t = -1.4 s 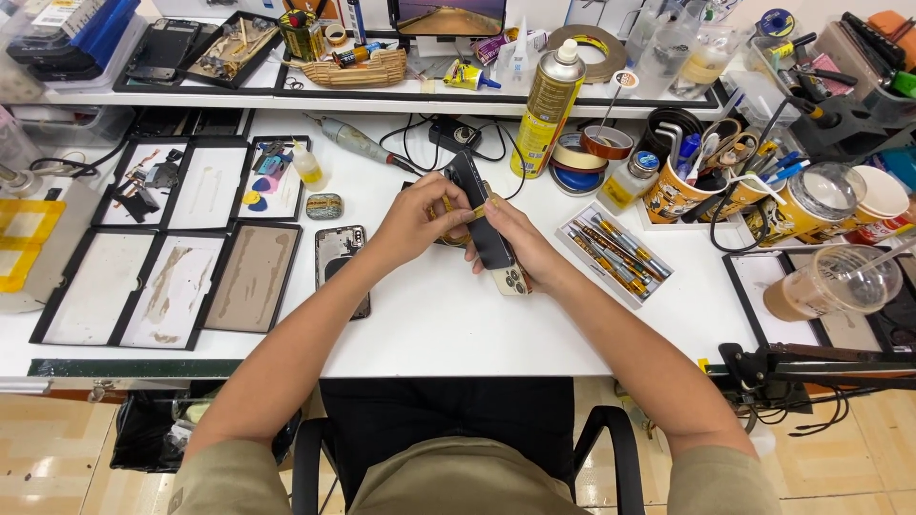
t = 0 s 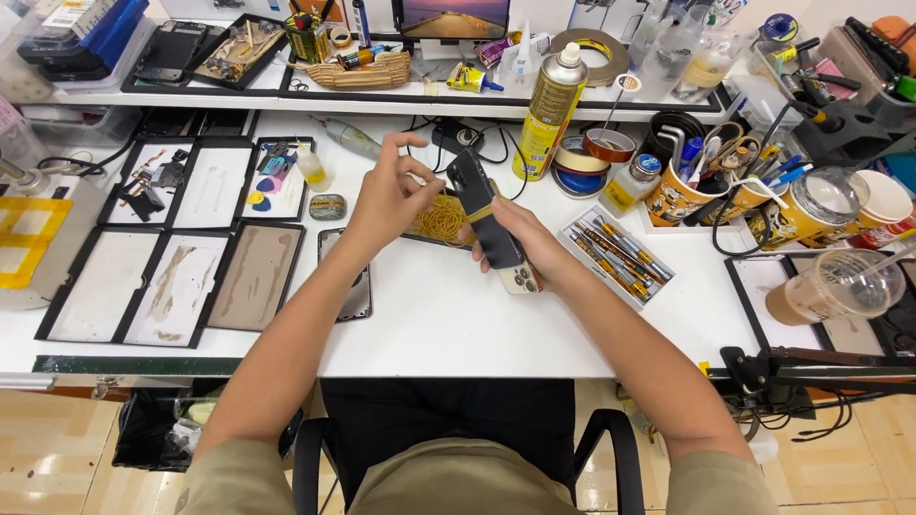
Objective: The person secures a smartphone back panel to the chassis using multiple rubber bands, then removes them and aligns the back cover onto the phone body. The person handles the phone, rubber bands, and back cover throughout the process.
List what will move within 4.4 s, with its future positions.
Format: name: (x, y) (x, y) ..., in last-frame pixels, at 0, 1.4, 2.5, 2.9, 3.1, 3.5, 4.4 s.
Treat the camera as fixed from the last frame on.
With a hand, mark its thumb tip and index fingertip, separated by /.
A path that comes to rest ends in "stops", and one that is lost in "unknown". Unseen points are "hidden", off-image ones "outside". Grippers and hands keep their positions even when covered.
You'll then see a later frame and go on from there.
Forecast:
dark blue phone back housing: (482, 209) (477, 213) (478, 208) (450, 244) (473, 221) (486, 205) (482, 211)
gold smartphone with cracked back: (505, 249) (496, 252) (499, 248) (493, 278) (505, 257) (509, 246) (502, 251)
left hand: (436, 188)/(423, 147) (470, 214)/(470, 206) (475, 223)/(477, 216) (368, 133)/(378, 124) (387, 135)/(380, 117) (445, 213)/(446, 202) (471, 216)/(471, 208)
right hand: (491, 202)/(462, 205) (484, 208)/(460, 214) (482, 202)/(460, 188) (458, 258)/(441, 218) (484, 220)/(451, 208) (498, 203)/(465, 197) (488, 203)/(463, 198)

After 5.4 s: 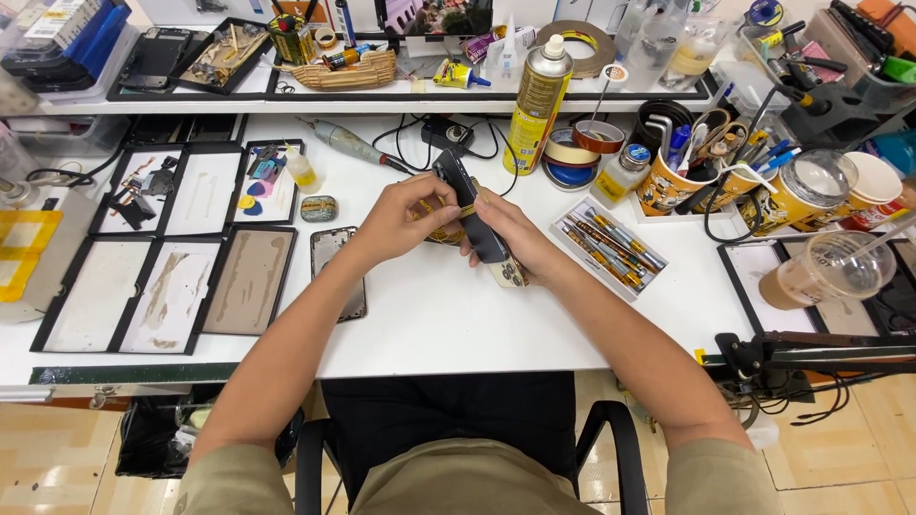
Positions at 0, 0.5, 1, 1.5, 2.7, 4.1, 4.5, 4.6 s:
dark blue phone back housing: (469, 207) (469, 208) (470, 214) (484, 190) (475, 198) (456, 231) (464, 213) (480, 193)
yellow rubber band: (464, 213) (466, 211) (381, 139) hidden hidden hidden hidden hidden
yellow rubber band: hidden hidden hidden hidden (468, 205) (362, 125) hidden hidden
left hand: (457, 211)/(458, 207) (464, 210)/(472, 208) (370, 136)/(385, 136) (441, 198)/(438, 208) (457, 218)/(458, 199) (361, 133)/(379, 135) (379, 143)/(387, 147) (414, 173)/(421, 184)
right hand: (476, 202)/(452, 189) (474, 199)/(452, 186) (472, 202)/(451, 203) (490, 177)/(463, 194) (483, 189)/(456, 191) (457, 230)/(436, 208) (470, 207)/(445, 198) (489, 187)/(460, 186)

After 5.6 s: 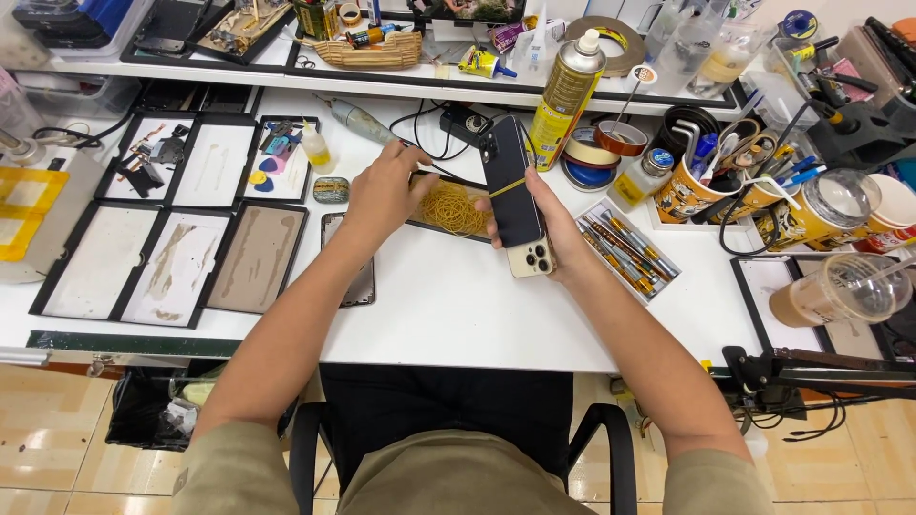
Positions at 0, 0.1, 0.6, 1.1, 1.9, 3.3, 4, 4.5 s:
dark blue phone back housing: (510, 182) (505, 184) (488, 201) (487, 201) (488, 198) (508, 184) (492, 196) (488, 200)
gold smartphone with cracked back: (522, 227) (519, 230) (505, 243) (504, 243) (507, 240) (520, 229) (507, 240) (506, 243)
yellow rubber band: hidden hidden hidden hidden hidden (505, 190) (492, 205) (488, 207)
left hand: (429, 180)/(428, 166) (448, 173)/(440, 168) (480, 209)/(479, 203) (483, 211)/(483, 204) (490, 220)/(492, 214) (456, 199)/(459, 191) (484, 212)/(483, 202) (477, 210)/(478, 203)
right hand: (524, 170)/(487, 182) (520, 173)/(484, 184) (498, 193)/(474, 184) (496, 195)/(471, 188) (499, 189)/(472, 186) (525, 171)/(485, 189) (503, 190)/(475, 185) (497, 194)/(471, 184)

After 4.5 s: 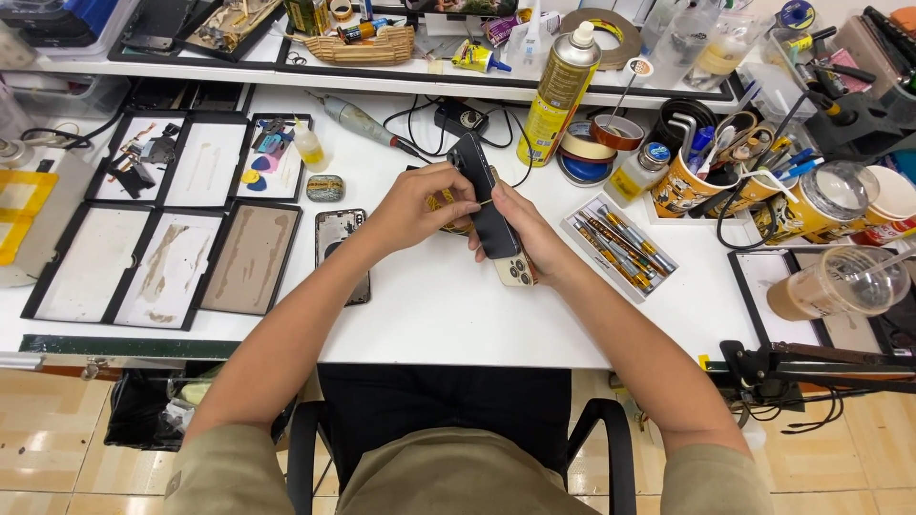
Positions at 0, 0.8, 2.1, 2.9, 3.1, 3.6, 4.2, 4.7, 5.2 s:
dark blue phone back housing: (484, 196) (480, 199) (502, 178) (488, 179) (472, 192) (439, 170) (401, 170) (322, 139) (308, 197)
gold smartphone with cracked back: (502, 239) (500, 239) (516, 225) (509, 231) (496, 244) (465, 218) (430, 223) (382, 228) (374, 275)
left hand: (472, 206)/(474, 199) (484, 218)/(493, 214) (423, 202)/(438, 181) (464, 170)/(463, 141) (481, 192)/(491, 166) (439, 159)/(458, 132) (374, 151)/(435, 161) (289, 120)/(336, 72) (265, 179)/(318, 123)
right hand: (492, 190)/(466, 180) (492, 187)/(462, 190) (509, 176)/(485, 167) (490, 190)/(496, 147) (467, 214)/(488, 145) (451, 235)/(457, 168) (412, 256)/(424, 187) (395, 293)/(382, 288) (417, 356)/(407, 334)

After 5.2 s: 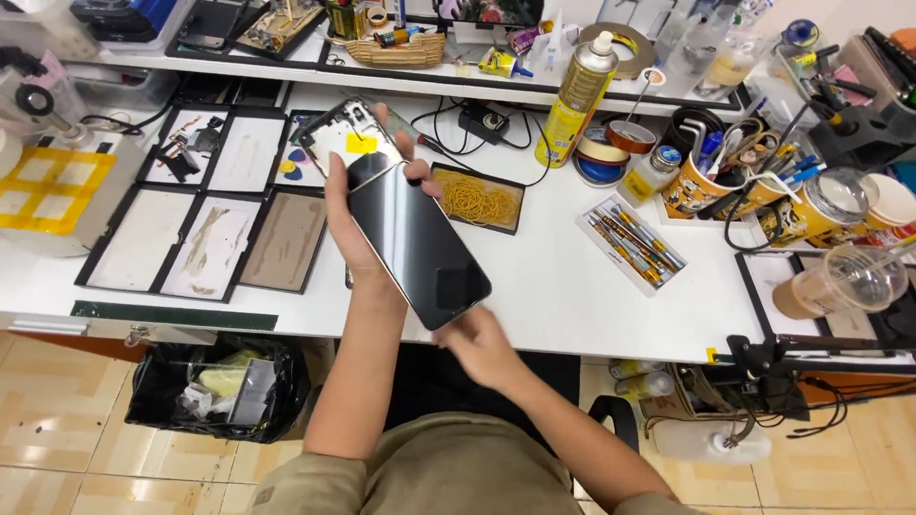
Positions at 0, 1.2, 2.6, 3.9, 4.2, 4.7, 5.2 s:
dark blue phone back housing: (366, 173) (415, 188) (431, 173) (448, 176) (450, 176) (468, 159) (452, 158)
gold smartphone with cracked back: (419, 246) (470, 228) (486, 218) (492, 243) (490, 250) (493, 243) (486, 236)
left hand: (334, 154)/(379, 110) (388, 171)/(436, 165) (467, 210)/(458, 197) (471, 216)/(465, 204) (469, 220)/(464, 207) (484, 213)/(472, 205) (467, 206)/(463, 199)
right hand: (444, 334)/(436, 313) (451, 246)/(452, 201) (463, 237)/(478, 185) (488, 200)/(485, 195) (487, 208)/(485, 207) (499, 194)/(492, 198) (489, 205)/(483, 196)

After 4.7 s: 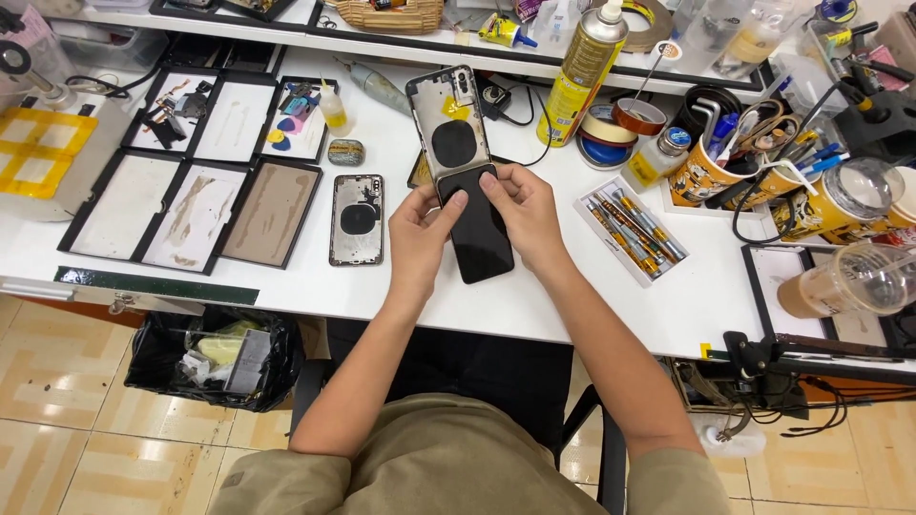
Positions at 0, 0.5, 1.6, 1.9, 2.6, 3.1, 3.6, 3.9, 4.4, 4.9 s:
dark blue phone back housing: (451, 133) (433, 132) (416, 133) (439, 141) (454, 151) (455, 152) (437, 153) (434, 157) (439, 158) (439, 162)
gold smartphone with cracked back: (475, 225) (468, 217) (543, 213) (523, 219) (499, 238) (500, 237) (487, 236) stops
left hand: (466, 193)/(455, 184) (447, 185)/(445, 177) (416, 166)/(449, 131) (460, 182)/(453, 130) (484, 195)/(454, 136) (490, 212)/(459, 137) (473, 219)/(465, 147) (461, 224)/(466, 145) (471, 226)/(471, 156) (476, 243)/(471, 156)
right hand: (483, 173)/(477, 177) (471, 185)/(467, 174) (547, 149)/(490, 148) (515, 169)/(483, 148) (487, 180)/(485, 159) (491, 182)/(492, 160) (480, 192)/(468, 195) (481, 195)/(472, 204) stops

